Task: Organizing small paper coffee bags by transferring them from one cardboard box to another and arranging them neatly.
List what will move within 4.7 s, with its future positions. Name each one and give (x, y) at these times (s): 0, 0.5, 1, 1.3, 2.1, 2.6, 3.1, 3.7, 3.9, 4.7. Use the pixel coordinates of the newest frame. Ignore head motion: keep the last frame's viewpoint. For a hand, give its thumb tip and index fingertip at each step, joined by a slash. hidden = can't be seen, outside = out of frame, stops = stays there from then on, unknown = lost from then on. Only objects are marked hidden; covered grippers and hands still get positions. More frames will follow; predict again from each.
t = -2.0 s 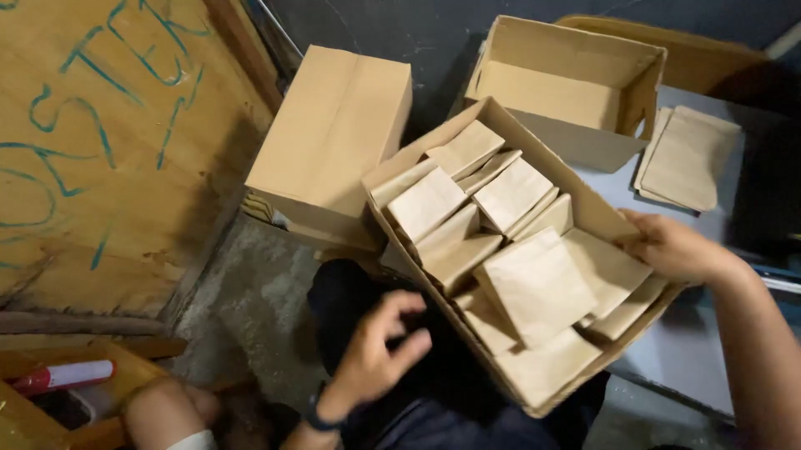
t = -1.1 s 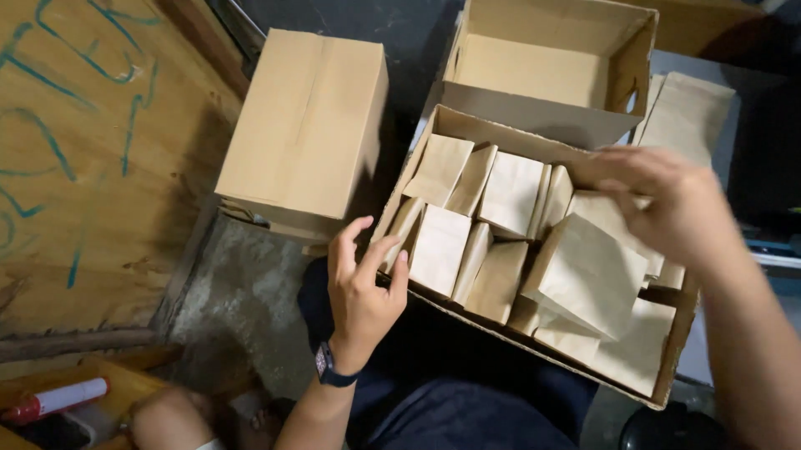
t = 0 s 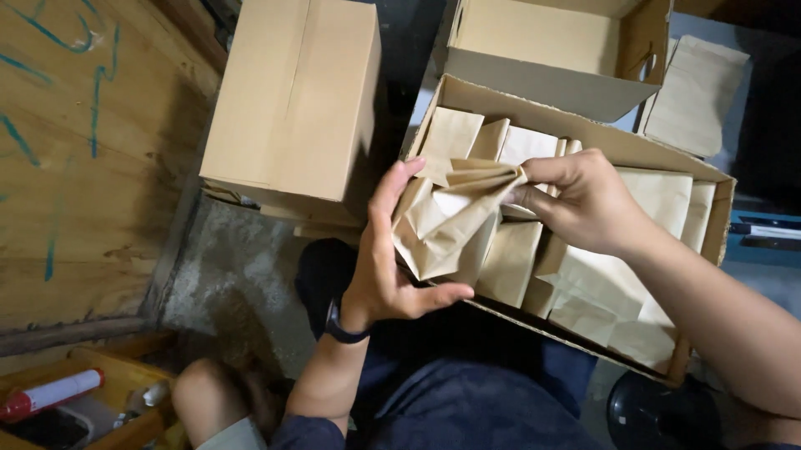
small brown paper coffee bag: (457, 219) (476, 235) (471, 257) (450, 225) (461, 207) (458, 214) (438, 244) stops
left hand: (470, 297)/(396, 164) (436, 253)/(410, 176) (451, 276)/(418, 211) (423, 234)/(397, 172) (451, 228)/(431, 187) (473, 230)/(423, 185) (471, 210)/(455, 189) (461, 200)/(455, 180) (453, 203)/(452, 189) (407, 184)/(412, 141)
right hand: (509, 196)/(500, 195) (487, 238)/(464, 235) (481, 274)/(458, 256) (495, 251)/(494, 207) (545, 289)/(532, 247) (567, 234)/(555, 212) (525, 217)/(517, 202) (517, 206)/(507, 194) (519, 211)/(502, 192) (688, 212)/(706, 157)

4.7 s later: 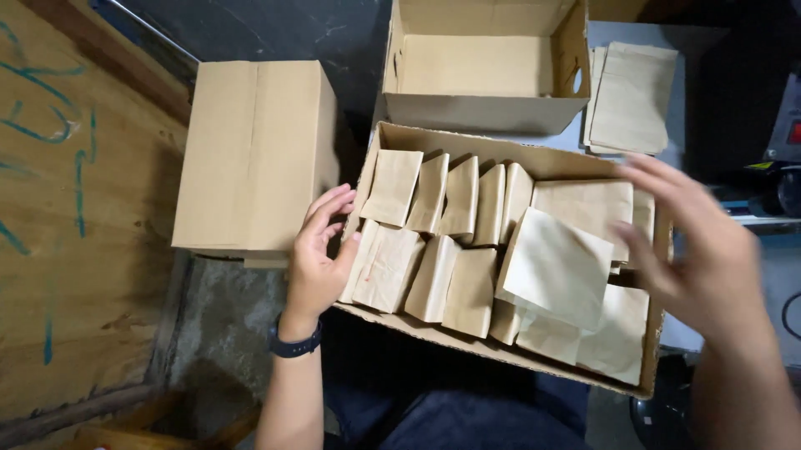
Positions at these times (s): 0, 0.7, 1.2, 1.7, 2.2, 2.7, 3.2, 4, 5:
small brown paper coffee bag: (428, 194) (428, 194) (423, 192) (422, 195) (421, 191) (466, 175) (474, 175) (439, 186) (435, 199)
left hand: (355, 235)/(351, 194) (344, 248)/(367, 226) (418, 194)/(435, 191) (415, 189)/(419, 141) (378, 177)/(403, 162) (411, 150)/(406, 146) (425, 184)/(417, 158) (395, 204)/(391, 178) (388, 200)/(388, 165)
right hand: (617, 229)/(622, 175) (661, 258)/(667, 222) (661, 258)/(671, 229) (662, 258)/(674, 230) (694, 242)/(716, 204) (548, 203)/(560, 111) (495, 173)/(502, 120) (421, 186)/(433, 127) (465, 184)/(477, 159)

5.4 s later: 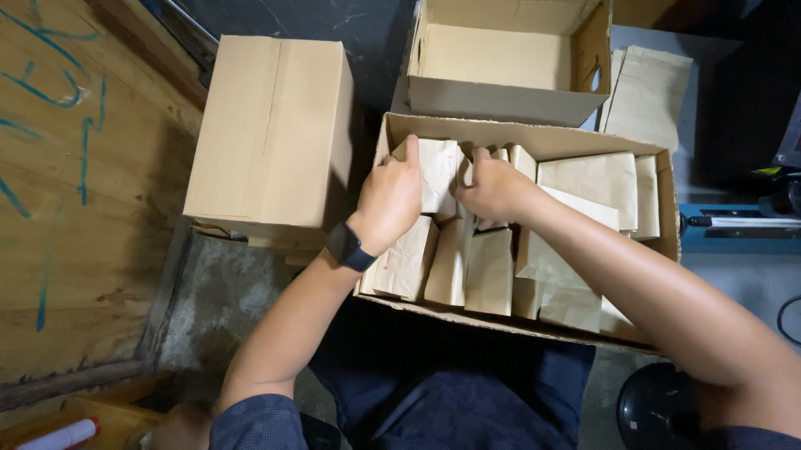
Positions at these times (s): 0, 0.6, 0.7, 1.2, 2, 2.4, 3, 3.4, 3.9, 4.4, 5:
small brown paper coffee bag: (522, 162) (522, 162) (522, 162) (522, 162) (519, 176) (517, 182) (514, 187) (517, 180) (510, 176) (549, 151) (535, 141)
left hand: (402, 182)/(407, 144) (406, 182)/(410, 141) (403, 174)/(409, 139) (396, 174)/(404, 150) (457, 187)/(471, 182) (466, 194)/(483, 182) (480, 191)/(483, 178) (490, 206)/(489, 188) (463, 189)/(463, 187) (486, 153)/(489, 135) (548, 156)/(497, 88)
right hand: (459, 194)/(478, 160) (451, 189)/(467, 163) (439, 187)/(455, 168) (435, 188)/(450, 176) (487, 164)/(470, 168) (527, 181)/(527, 177) (541, 191)/(532, 185) (507, 179)/(530, 182) (516, 169)/(534, 176) (585, 137)/(576, 149) (553, 145)/(551, 134)

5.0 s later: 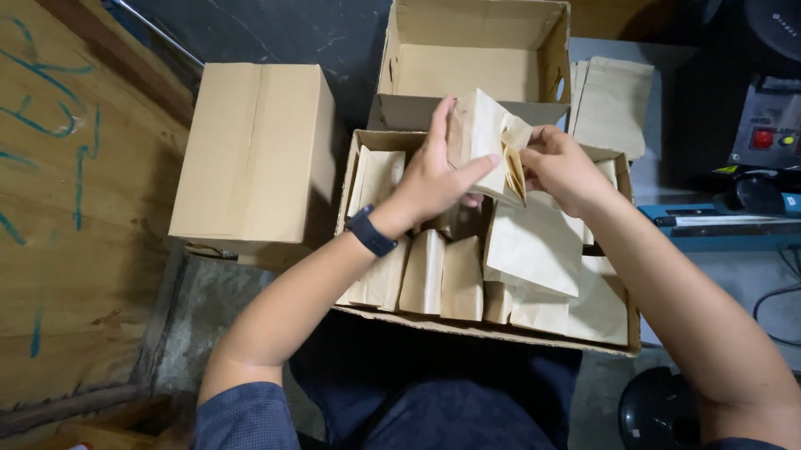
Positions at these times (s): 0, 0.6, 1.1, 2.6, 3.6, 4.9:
small brown paper coffee bag: (491, 148) (473, 157) (481, 169) (466, 182) (466, 182) (489, 191)
small brown paper coffee bag: (534, 247) (534, 247) (534, 247) (510, 240) (342, 162) (308, 240)
small brown paper coffee bag: (554, 177) (554, 177) (554, 177) (509, 182) hidden hidden
left hand: (500, 161)/(454, 99) (484, 187)/(470, 111) (511, 194)/(481, 135) (513, 270)/(502, 238) (286, 139)/(284, 130) (273, 215)/(266, 211)
right hand: (518, 151)/(517, 141) (490, 225)/(494, 221) (498, 229)/(494, 225) (521, 205)/(530, 204) (496, 203)/(511, 204) (486, 217)/(478, 212)

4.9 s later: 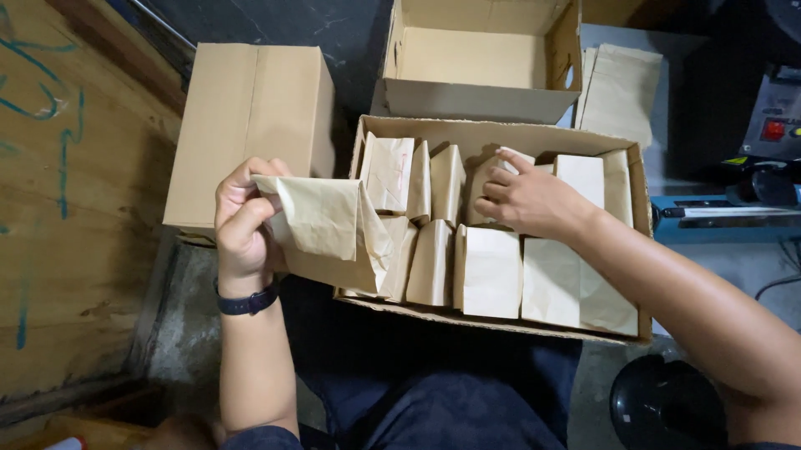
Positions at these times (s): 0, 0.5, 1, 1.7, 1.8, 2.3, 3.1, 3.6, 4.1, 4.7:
small brown paper coffee bag: (498, 181) (500, 151) (449, 147) (438, 177) (435, 175) (441, 176) (479, 161) stops
small brown paper coffee bag: (325, 231) (304, 238) (304, 245) (321, 243) (324, 242) (330, 245) (347, 241) (354, 236) (387, 242) (389, 246)
small brown paper coffee bag: hidden (499, 216) (499, 216) (499, 216) (499, 216) (499, 216) (499, 216) (522, 190) (522, 179) (666, 129)
left hand: (280, 205)/(273, 200) (251, 213)/(250, 211) (252, 221)/(250, 222) (277, 221)/(273, 216) (278, 219)/(276, 215) (287, 221)/(283, 218) (302, 220)/(298, 213) (307, 212)/(305, 207) (347, 223)/(348, 219) (351, 206)/(359, 192)
right hand: (493, 208)/(486, 203) (534, 157)/(519, 162) (471, 173)/(447, 171) (467, 209)/(444, 185) (461, 210)/(445, 190) (462, 185)/(472, 173) (552, 211)/(557, 210) (523, 193)/(535, 159) (515, 195)/(521, 185) (637, 159)/(633, 131)

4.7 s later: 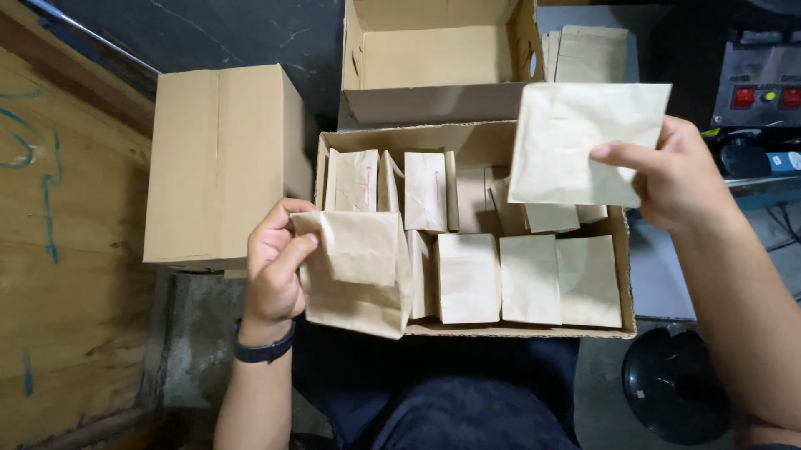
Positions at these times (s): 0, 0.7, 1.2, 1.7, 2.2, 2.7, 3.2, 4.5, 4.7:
small brown paper coffee bag: (354, 271) (381, 289) (381, 289) (381, 289) (381, 289) (381, 289) (381, 289) (373, 280) (375, 277)
small brown paper coffee bag: (588, 144) (557, 176) (543, 161) (515, 166) (501, 168) (478, 176) (467, 180) (474, 183) (474, 183)
left hand: (312, 235)/(318, 220) (405, 205)/(386, 173) (533, 172)/(517, 153) (498, 177)/(480, 118) (497, 195)/(497, 126) (474, 201)/(467, 184) (445, 208)/(449, 193) (374, 247)/(360, 249) (383, 283)/(365, 240)
right hand: (597, 152)/(592, 123) (556, 186)/(542, 154) (534, 167)/(520, 147) (547, 171)/(571, 133) (523, 209)/(519, 187) (497, 196)/(493, 147) (483, 186)/(495, 186) (517, 184)/(531, 205) (515, 194)/(516, 192)

